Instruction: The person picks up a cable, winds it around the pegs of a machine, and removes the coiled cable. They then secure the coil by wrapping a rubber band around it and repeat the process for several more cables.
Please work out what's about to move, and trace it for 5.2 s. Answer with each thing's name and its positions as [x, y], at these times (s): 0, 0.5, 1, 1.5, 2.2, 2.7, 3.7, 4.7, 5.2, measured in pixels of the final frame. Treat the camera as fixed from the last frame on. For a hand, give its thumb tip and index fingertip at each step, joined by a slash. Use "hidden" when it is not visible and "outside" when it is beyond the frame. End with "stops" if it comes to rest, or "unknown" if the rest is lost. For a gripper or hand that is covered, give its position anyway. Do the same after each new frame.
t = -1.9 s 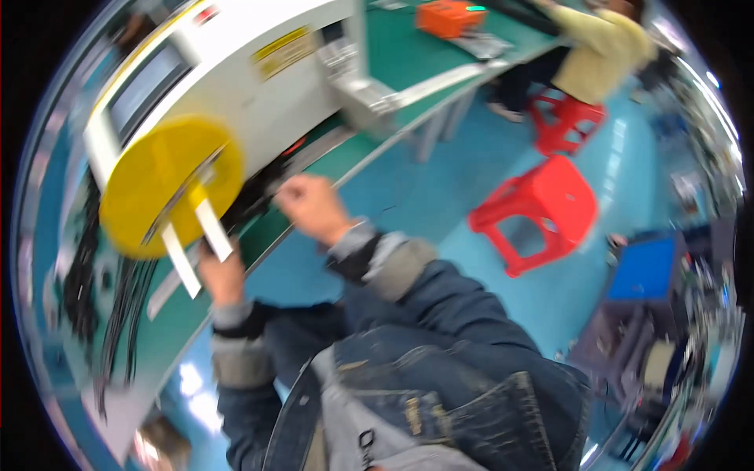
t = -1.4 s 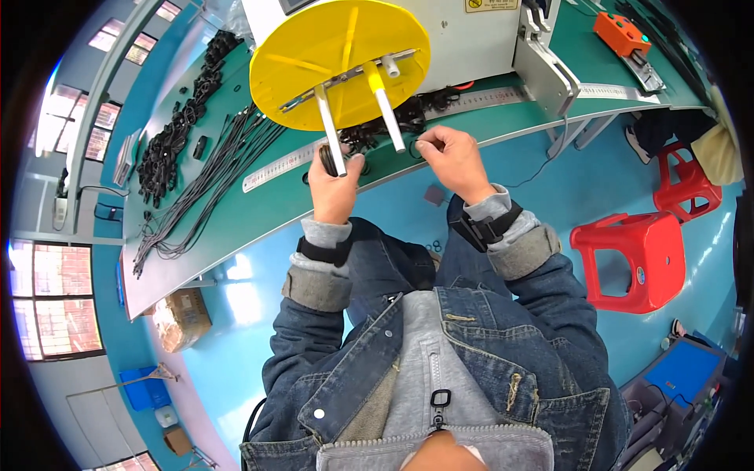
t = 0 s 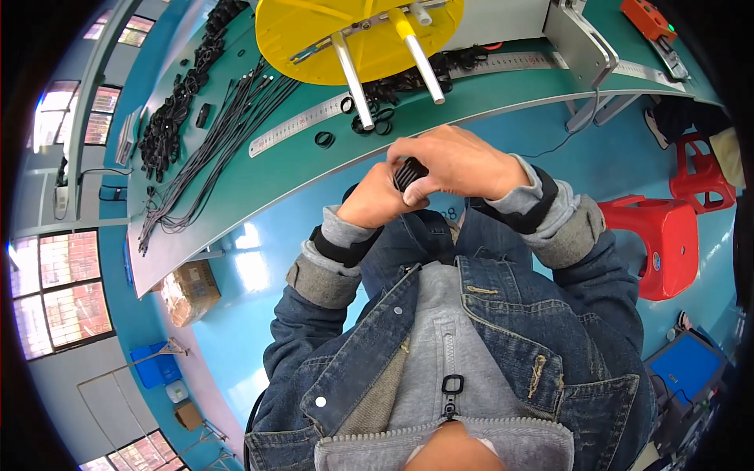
black cable: [409, 174] [385, 181] [418, 189] [360, 194] hidden hidden hidden hidden hidden
black rubber band: [395, 175] [386, 177] [372, 183] [360, 188] hidden hidden hidden hidden hidden
black cable: hidden hidden hidden hidden hidden [244, 112] [403, 211] [333, 72] [338, 72]
left hand: [427, 204]/[425, 180] [351, 153]/[409, 168] [446, 218]/[443, 195] [356, 179]/[377, 184] [217, 127]/[216, 125] [243, 107]/[239, 111] [366, 217]/[374, 200] [335, 75]/[333, 68] [330, 86]/[319, 63]
right hand: [410, 186]/[394, 153] [421, 130]/[416, 141] [395, 194]/[418, 177] [415, 169]/[428, 173] [447, 210]/[456, 213] [448, 211]/[455, 213] [477, 145]/[471, 115] [483, 85]/[484, 80] [483, 150]/[483, 148]

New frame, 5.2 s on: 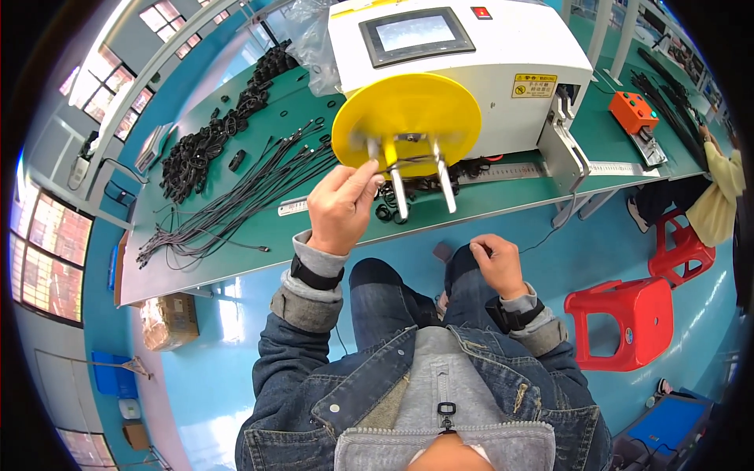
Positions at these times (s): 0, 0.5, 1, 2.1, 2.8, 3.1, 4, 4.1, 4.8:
black cable: [384, 171] [418, 182] [429, 172] [435, 180] [445, 179] [446, 228] [416, 267] [419, 285] [386, 275]
left hand: [375, 180]/[373, 161] [388, 211]/[387, 181] [424, 198]/[416, 162] [439, 197]/[413, 161] [449, 196]/[428, 190] [447, 244]/[427, 239] [434, 281]/[418, 286] [433, 305]/[414, 290] [402, 287]/[406, 286]
right hand: [475, 244]/[475, 242] [469, 250]/[469, 248] [445, 208]/[456, 185] [423, 195]/[449, 147] [436, 185]/[445, 182] [431, 229]/[448, 219] [416, 264]/[420, 252] [420, 275]/[422, 264] [410, 243]/[400, 227]

